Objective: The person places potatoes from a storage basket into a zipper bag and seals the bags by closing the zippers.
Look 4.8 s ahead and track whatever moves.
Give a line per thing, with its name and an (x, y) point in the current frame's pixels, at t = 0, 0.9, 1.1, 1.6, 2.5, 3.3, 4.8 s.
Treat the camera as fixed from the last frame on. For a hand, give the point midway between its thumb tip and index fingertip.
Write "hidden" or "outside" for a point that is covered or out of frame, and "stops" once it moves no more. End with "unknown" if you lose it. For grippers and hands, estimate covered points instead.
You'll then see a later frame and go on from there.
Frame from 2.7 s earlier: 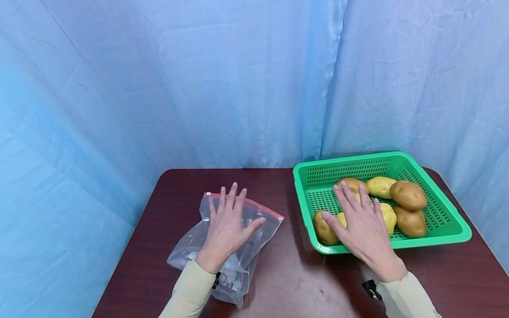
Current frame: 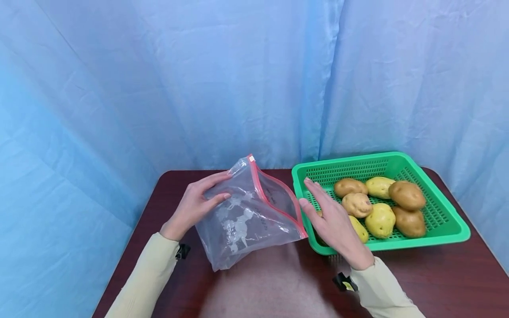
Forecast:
clear zipper bag with red zip: (247, 215) (257, 210) (258, 208) (259, 200) (265, 198) (259, 216) (255, 221)
left hand: (235, 187) (241, 184) (241, 179) (244, 175) (247, 199) (263, 207) (258, 209)
right hand: (306, 191) (296, 194) (295, 193) (292, 189) (299, 195) (301, 216) (395, 183)

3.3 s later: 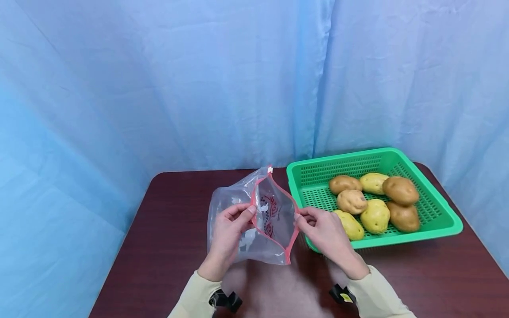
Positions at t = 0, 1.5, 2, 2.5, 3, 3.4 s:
large brown potato: (401, 190) (401, 190) (399, 189) (400, 188) (399, 182) (379, 186)
right hand: (298, 215) (390, 179) (390, 180) (394, 184) (399, 176) (382, 182)

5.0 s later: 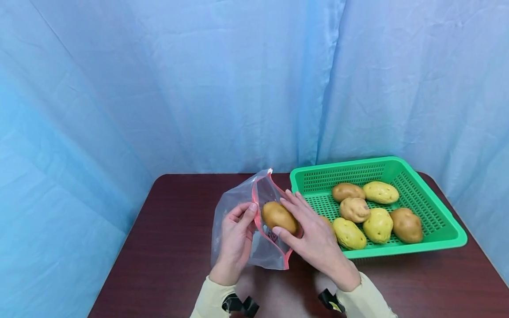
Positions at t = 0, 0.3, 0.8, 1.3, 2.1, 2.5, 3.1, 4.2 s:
pale tan potato: (355, 209) (355, 209) (355, 209) (355, 209) (355, 209) (355, 209) (354, 210) (368, 202)
right hand: (282, 213) (291, 217) (339, 214) (359, 204) (354, 200) (352, 199) (351, 204) (371, 199)

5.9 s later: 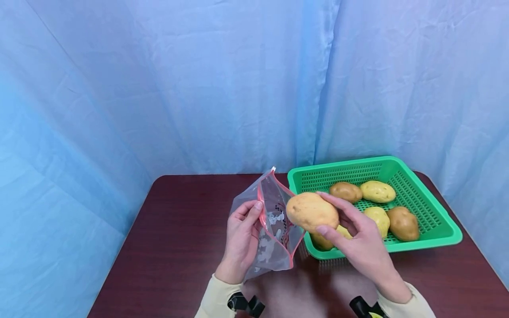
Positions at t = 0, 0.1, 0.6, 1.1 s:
pale tan potato: (313, 213) (305, 215) (286, 222) (258, 250)
right hand: (322, 210) (313, 212) (287, 219) (302, 204)

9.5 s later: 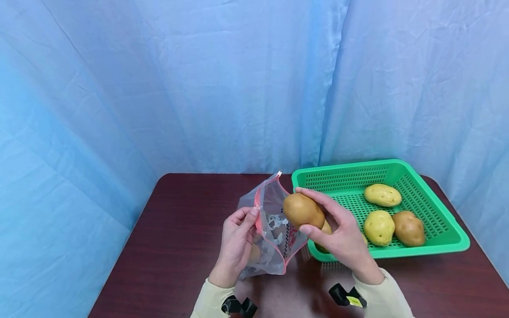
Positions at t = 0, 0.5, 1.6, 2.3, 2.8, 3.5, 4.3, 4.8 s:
clear zipper bag with red zip: (270, 228) (266, 229) (262, 219) (263, 219) (272, 221) stops
pale tan potato: (252, 254) (252, 253) (257, 250) (257, 248) (260, 250) stops
oval brown potato: (304, 212) (289, 221) (266, 226) (257, 226) (258, 230) stops
left hand: (262, 210) (261, 209) (241, 200) (238, 200) (255, 203) stops
right hand: (304, 210) (287, 216) (285, 200) (297, 195) (318, 197) (347, 205) (347, 215) (347, 216)

